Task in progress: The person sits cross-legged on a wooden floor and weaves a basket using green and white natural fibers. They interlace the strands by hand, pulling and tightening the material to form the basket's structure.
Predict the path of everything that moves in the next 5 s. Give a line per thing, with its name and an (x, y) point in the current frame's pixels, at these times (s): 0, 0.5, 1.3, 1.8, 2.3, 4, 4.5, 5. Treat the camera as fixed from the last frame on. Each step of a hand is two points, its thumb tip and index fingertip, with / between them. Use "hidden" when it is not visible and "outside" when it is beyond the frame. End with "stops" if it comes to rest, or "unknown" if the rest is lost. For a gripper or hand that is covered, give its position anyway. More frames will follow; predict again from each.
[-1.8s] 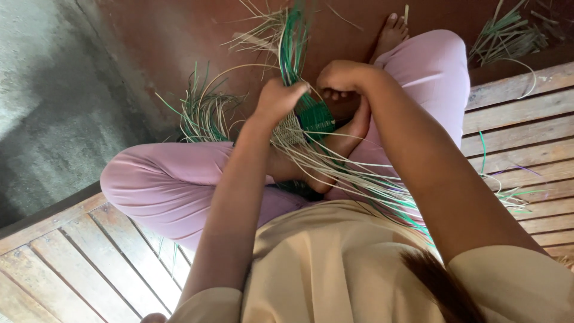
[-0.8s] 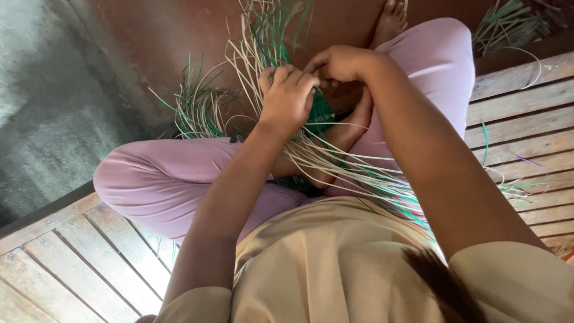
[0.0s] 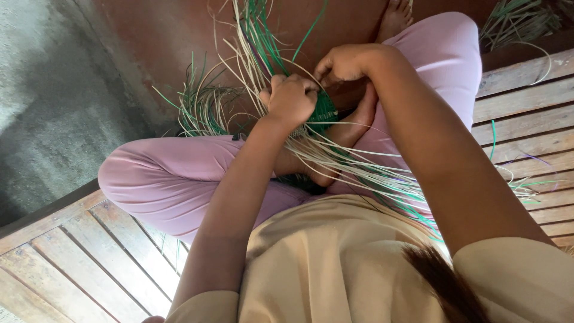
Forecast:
left hand: (312, 91)/(320, 94) (313, 89)/(318, 98) (316, 89)/(321, 96) (317, 87)/(309, 98) (312, 91)/(301, 92) (316, 84)/(318, 85) (321, 68)/(319, 93) (312, 90)/(303, 95)
right hand: (322, 85)/(317, 88) (326, 80)/(324, 84) (333, 85)/(332, 80) (306, 87)/(311, 78) (319, 47)/(323, 45) unknown

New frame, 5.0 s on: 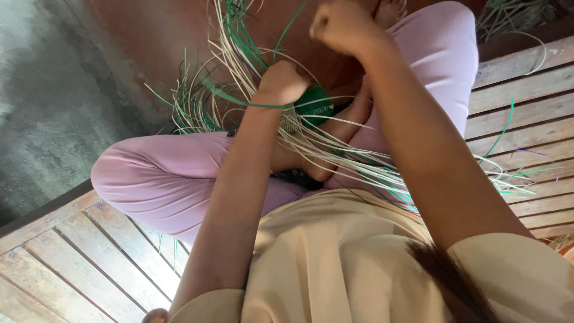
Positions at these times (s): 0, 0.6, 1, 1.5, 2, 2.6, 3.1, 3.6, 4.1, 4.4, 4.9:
left hand: (306, 83)/(298, 89) (296, 72)/(294, 81) (305, 82)/(311, 85) (311, 59)/(312, 85) (304, 83)/(301, 89) (303, 71)/(303, 72) (319, 47)/(320, 76) (252, 118)/(253, 118) (253, 123)/(254, 124) (253, 122)/(254, 124) (248, 114)/(247, 114)
right hand: (316, 47)/(312, 51) (318, 73)/(325, 78) (360, 1)/(357, 5) unknown

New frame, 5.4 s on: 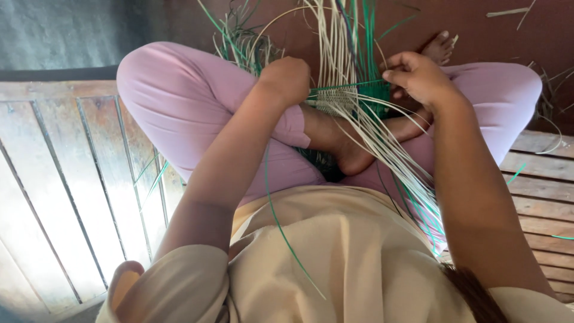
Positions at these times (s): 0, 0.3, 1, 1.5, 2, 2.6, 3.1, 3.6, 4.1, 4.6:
partly woven green and white fiber basket: (355, 97) (358, 93) (369, 106) (374, 107) (371, 122) (366, 132) (372, 122) (369, 124) stops
right hand: (383, 77)/(383, 70) (390, 73)/(387, 67) (398, 86)/(401, 75) (400, 90)/(403, 80) (405, 109)/(400, 106) (411, 91)/(415, 91) (362, 139)/(356, 135) (356, 110)/(361, 109) (353, 121)/(359, 119) (356, 139)/(355, 137)

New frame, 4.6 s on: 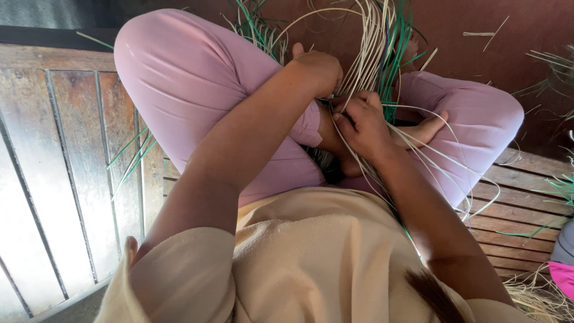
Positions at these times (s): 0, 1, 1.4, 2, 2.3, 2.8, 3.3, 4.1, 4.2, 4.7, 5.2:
left hand: (328, 95)/(330, 95) (329, 87)/(328, 90) (334, 84)/(327, 92) (327, 85)/(328, 91) (334, 89)/(329, 91) (327, 99)/(330, 95) (330, 87)/(327, 86) (332, 85)/(332, 86) (323, 84)/(327, 84) (322, 84)/(324, 91) (330, 96)/(335, 94)
right hand: (337, 116)/(337, 114) (346, 107)/(341, 117) (331, 102)/(332, 92) (340, 126)/(351, 125) (348, 96)/(351, 97) (397, 25)/(394, 27) (342, 82)/(349, 83) (363, 85)/(371, 79) (355, 97)/(355, 84) (352, 97)/(357, 104) (385, 28)/(385, 30)

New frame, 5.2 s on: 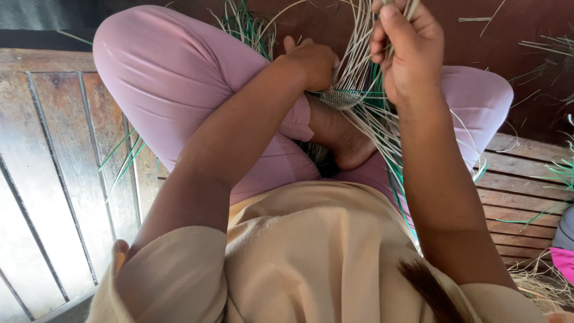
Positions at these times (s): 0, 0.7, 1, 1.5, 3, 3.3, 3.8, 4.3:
left hand: (325, 89)/(330, 87) (332, 87)/(330, 84) (321, 79)/(326, 81) (332, 91)/(330, 87) (337, 96)/(329, 85) (340, 83)/(325, 72) (322, 84)/(325, 86) (319, 85)/(324, 85)
right hand: (377, 16)/(378, 18) (341, 88)/(349, 87) (331, 105)/(345, 104) (362, 22)/(366, 24) (379, 26)/(376, 29) (343, 77)/(356, 80) (352, 94)/(349, 95) (350, 80)/(348, 81)

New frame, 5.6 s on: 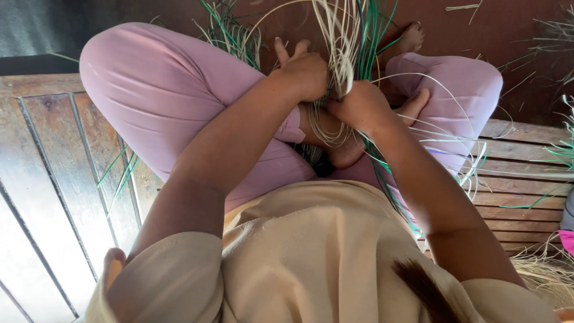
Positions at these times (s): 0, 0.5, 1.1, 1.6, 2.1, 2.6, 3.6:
left hand: (308, 84)/(313, 88) (310, 90)/(313, 90) (310, 84)/(313, 90) (324, 94)/(317, 87) (322, 84)/(323, 78) (310, 87)/(316, 88) (321, 95)/(320, 80)
right hand: (328, 104)/(333, 94) (324, 106)/(331, 95) (338, 110)/(345, 101) (348, 41)/(349, 40) (323, 110)/(326, 105) (336, 94)/(337, 95) (323, 104)/(327, 101)

